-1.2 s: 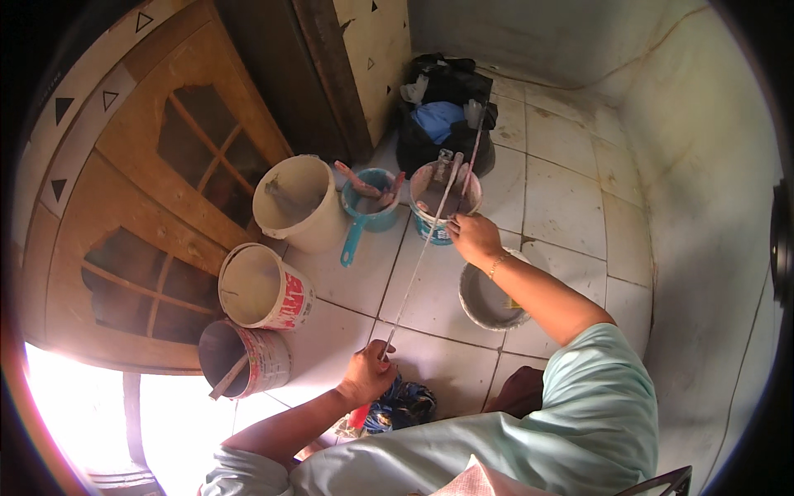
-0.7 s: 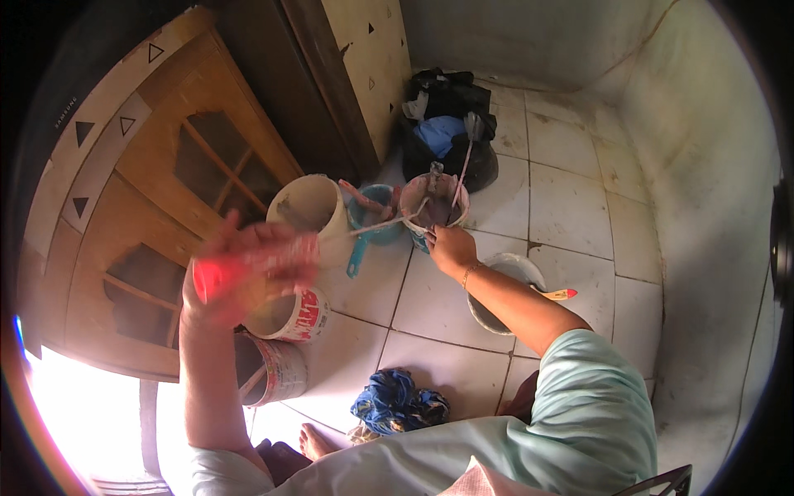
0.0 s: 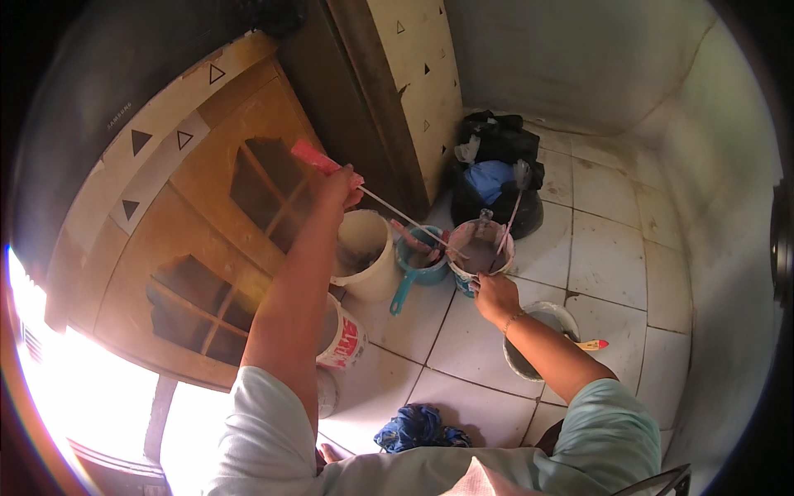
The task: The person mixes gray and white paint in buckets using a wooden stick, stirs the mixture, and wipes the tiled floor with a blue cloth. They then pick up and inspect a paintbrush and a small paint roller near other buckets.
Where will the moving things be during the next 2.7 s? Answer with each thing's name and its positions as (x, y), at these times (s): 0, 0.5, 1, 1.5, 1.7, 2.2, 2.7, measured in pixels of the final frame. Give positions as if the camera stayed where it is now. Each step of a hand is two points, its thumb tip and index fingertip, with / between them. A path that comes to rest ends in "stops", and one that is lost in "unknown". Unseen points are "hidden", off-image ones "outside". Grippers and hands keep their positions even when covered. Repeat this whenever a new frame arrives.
left hand: (354, 164)/(347, 168) (366, 170)/(355, 164) (370, 169)/(363, 168) (361, 178)/(349, 173) (357, 184)/(335, 175) (442, 417)/(455, 392) (421, 426)/(431, 413)
right hand: (482, 285)/(483, 285) (486, 286)/(486, 282) (479, 287)/(485, 282) (482, 285)/(483, 281) (480, 287)/(486, 278) (555, 313)/(561, 294) (578, 343)/(584, 322)

